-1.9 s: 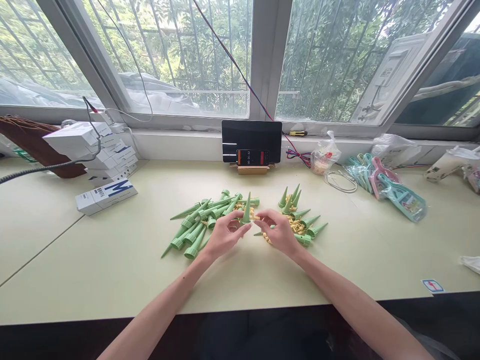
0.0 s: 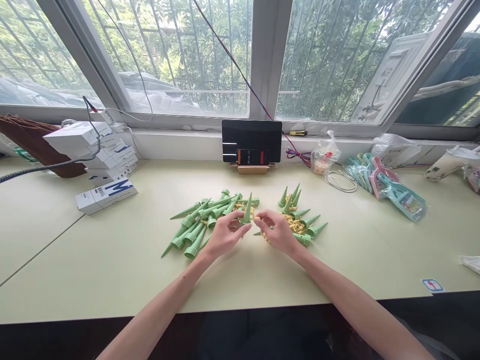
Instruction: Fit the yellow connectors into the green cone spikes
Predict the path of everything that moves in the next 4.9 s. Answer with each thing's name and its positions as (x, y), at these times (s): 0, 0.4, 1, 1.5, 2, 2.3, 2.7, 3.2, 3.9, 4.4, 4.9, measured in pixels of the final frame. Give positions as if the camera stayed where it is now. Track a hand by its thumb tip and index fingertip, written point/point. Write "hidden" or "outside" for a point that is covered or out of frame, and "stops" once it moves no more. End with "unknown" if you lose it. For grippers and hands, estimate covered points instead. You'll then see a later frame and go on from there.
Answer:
left hand: (253, 226)/(249, 219) (255, 229)/(252, 221) (255, 225)/(251, 220) (254, 229)/(252, 221) (252, 224)/(250, 218) (253, 225)/(250, 219) (254, 227)/(251, 220) (253, 226)/(250, 220) (255, 229)/(252, 225) (255, 228)/(252, 229) (251, 226)/(250, 226)
right hand: (256, 220)/(255, 221) (258, 216)/(260, 233) (255, 220)/(255, 222) (259, 215)/(261, 234) (256, 220)/(256, 220) (257, 219)/(257, 224) (259, 217)/(263, 232) (256, 220)/(257, 222) (258, 218)/(262, 232) (257, 219)/(262, 234) (251, 226)/(252, 225)

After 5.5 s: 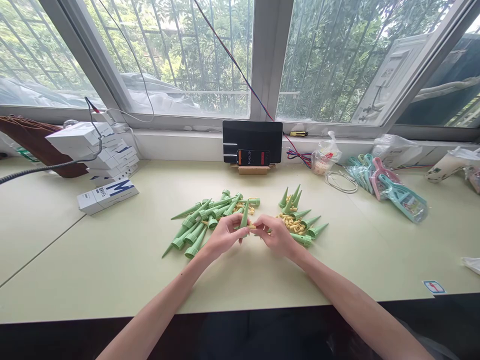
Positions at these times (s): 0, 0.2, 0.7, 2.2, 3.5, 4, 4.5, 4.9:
green cone spike: (245, 217) (245, 218) (246, 219) (246, 219) (246, 219) (245, 219) (253, 226) (256, 225)
left hand: (253, 228)/(252, 227) (253, 230)/(253, 229) (255, 232)/(252, 232) (256, 231)/(253, 230) (255, 230)/(251, 234) (256, 229)/(252, 231) (259, 238)/(262, 240) (256, 231)/(259, 230)

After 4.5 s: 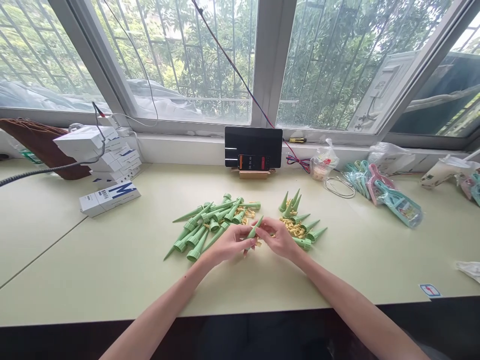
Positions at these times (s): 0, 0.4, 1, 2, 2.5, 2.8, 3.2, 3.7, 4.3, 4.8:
green cone spike: (255, 229) (257, 227) (274, 201) hidden hidden hidden (280, 208) (281, 204) stops
left hand: (260, 241)/(263, 243) (258, 234)/(260, 234) (251, 226)/(252, 229) (253, 228)/(255, 232) (253, 228)/(255, 232) (253, 228)/(255, 232) (253, 229)/(255, 232) (254, 230)/(255, 234) (254, 235)/(253, 243) (254, 235)/(251, 245)
right hand: (256, 229)/(253, 228) (257, 229)/(257, 232) (275, 196)/(275, 200) unknown

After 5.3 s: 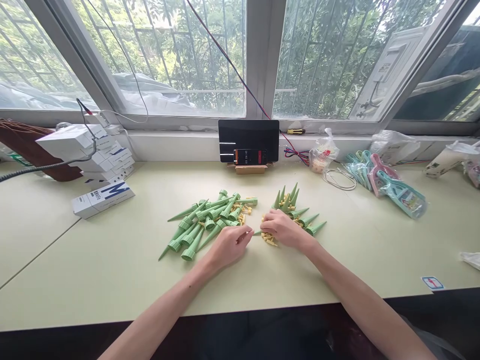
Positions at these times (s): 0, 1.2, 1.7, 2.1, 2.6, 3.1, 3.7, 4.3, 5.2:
green cone spike: (259, 233) (259, 232) (262, 224) (265, 224) (257, 227) (252, 218) (248, 213) (241, 208) (239, 216)
left hand: (251, 233)/(248, 243) (251, 232)/(247, 243) (251, 231)/(246, 244) (251, 230)/(252, 236) (256, 234)/(258, 224) (250, 224)/(258, 223) (248, 220)/(253, 219) (245, 220)/(246, 216) (252, 226)/(249, 220)
right hand: (263, 228)/(264, 236) (262, 228)/(262, 233) (263, 223)/(257, 228) (267, 215)/(262, 213) (264, 213)/(262, 208) (268, 209)/(267, 211) (270, 212)/(282, 223) (269, 213)/(267, 213) (270, 207)/(263, 208)

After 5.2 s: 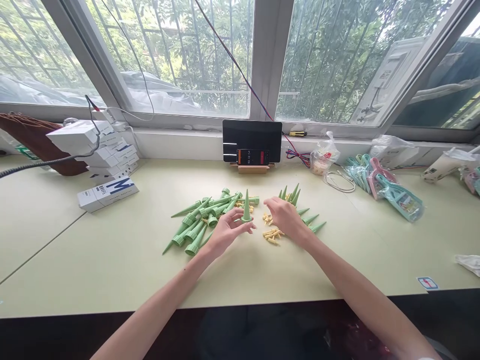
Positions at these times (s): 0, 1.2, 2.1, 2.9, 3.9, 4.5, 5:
small yellow connector: hidden hidden (263, 217) (262, 205) (257, 209) (255, 211) (256, 214)
right hand: (271, 206)/(264, 207) (265, 215)/(264, 215) (266, 219)/(263, 222) (265, 207)/(262, 211) (260, 212)/(257, 212) stops

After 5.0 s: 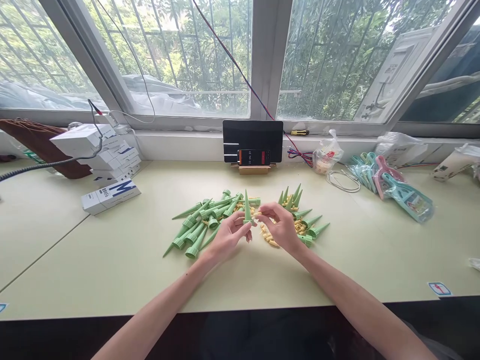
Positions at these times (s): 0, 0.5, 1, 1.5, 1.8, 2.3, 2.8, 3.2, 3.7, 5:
green cone spike: (247, 209) (259, 202) (252, 212) (252, 210) (252, 212) (252, 211) (253, 213) (252, 209) (253, 210) (257, 215)
small yellow connector: (257, 215) (267, 209) (261, 217) (261, 215) (260, 217) (259, 217) (261, 219) (258, 216) (259, 218) (263, 223)
left hand: (254, 223)/(255, 218) (264, 217)/(265, 211) (257, 226)/(258, 221) (257, 226)/(258, 221) (257, 226)/(259, 220) (258, 226)/(259, 217) (258, 229)/(259, 218) (256, 222)/(253, 208) (255, 223)/(254, 209) (257, 230)/(258, 213)
right hand: (258, 215)/(260, 212) (272, 210)/(270, 210) (265, 215)/(261, 217) (264, 214)/(259, 219) (263, 215)/(259, 220) (263, 214)/(262, 221) (263, 213)/(268, 227) (261, 215)/(260, 221) (261, 217)/(263, 223) (263, 216)/(271, 227)

